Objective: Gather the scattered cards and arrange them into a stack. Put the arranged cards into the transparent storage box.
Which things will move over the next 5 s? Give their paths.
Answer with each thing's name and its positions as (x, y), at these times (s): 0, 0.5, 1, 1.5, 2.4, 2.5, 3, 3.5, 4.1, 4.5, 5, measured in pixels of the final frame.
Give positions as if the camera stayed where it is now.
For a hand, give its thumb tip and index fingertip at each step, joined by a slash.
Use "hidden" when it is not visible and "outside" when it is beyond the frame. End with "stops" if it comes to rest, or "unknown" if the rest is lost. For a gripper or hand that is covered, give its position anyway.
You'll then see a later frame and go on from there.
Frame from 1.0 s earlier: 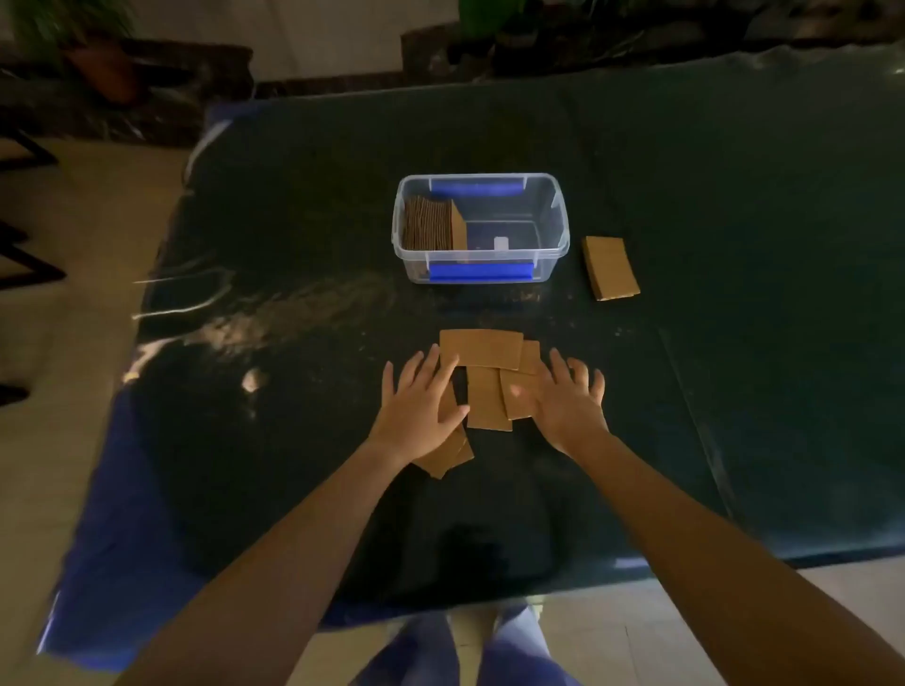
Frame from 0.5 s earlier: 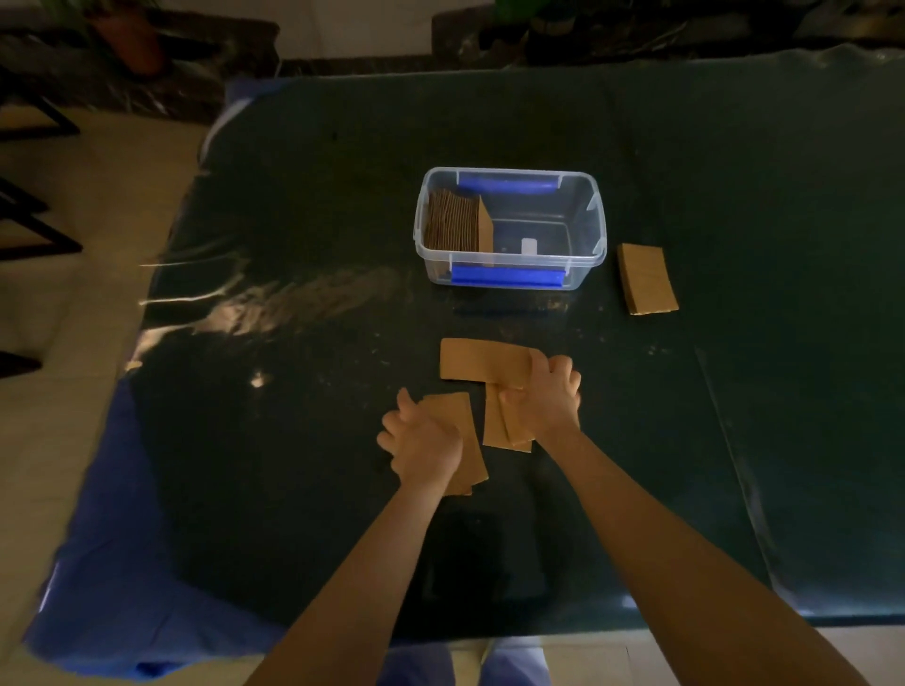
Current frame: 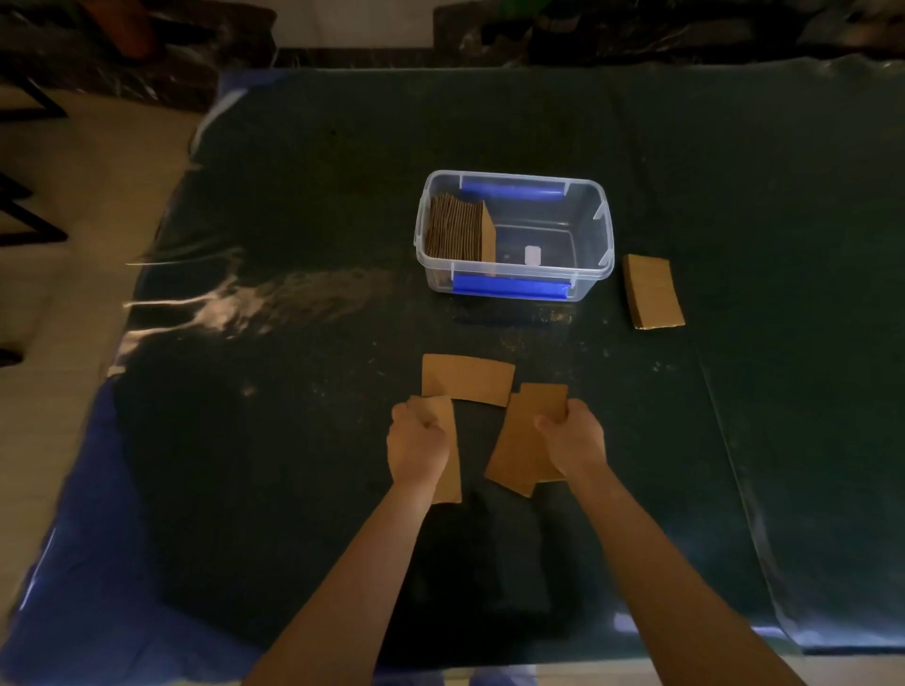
stack of brown cardboard cards: (653, 291) (653, 291) (653, 291) (653, 291) (620, 342) (580, 347) (518, 353) (513, 351) (515, 352) (520, 341) (572, 214)
bunch of brown cardboard cards: (529, 437) (482, 373) (480, 387) (682, 270) hidden hidden hidden hidden hidden hidden hidden
bunch of brown cardboard cards: (441, 450) (436, 386) hidden hidden hidden hidden hidden hidden hidden hidden hidden
left hand: (431, 419)/(409, 406) (438, 382)/(409, 388) (478, 380)/(465, 360) (681, 286)/(668, 281) (612, 358)/(617, 298) (569, 355)/(582, 301) (516, 371)/(489, 299) (512, 369)/(502, 328) (502, 373)/(492, 327) (510, 356)/(506, 321) (580, 224)/(560, 217)
right hand: (542, 413)/(556, 409) (465, 358)/(472, 332) (476, 376)/(489, 365) (690, 273)/(706, 261) (661, 292)/(661, 268) (595, 307)/(592, 286) (548, 331)/(538, 327) (552, 323)/(544, 317) (554, 355)/(544, 327) (566, 338)/(555, 315) (581, 202)/(570, 196)

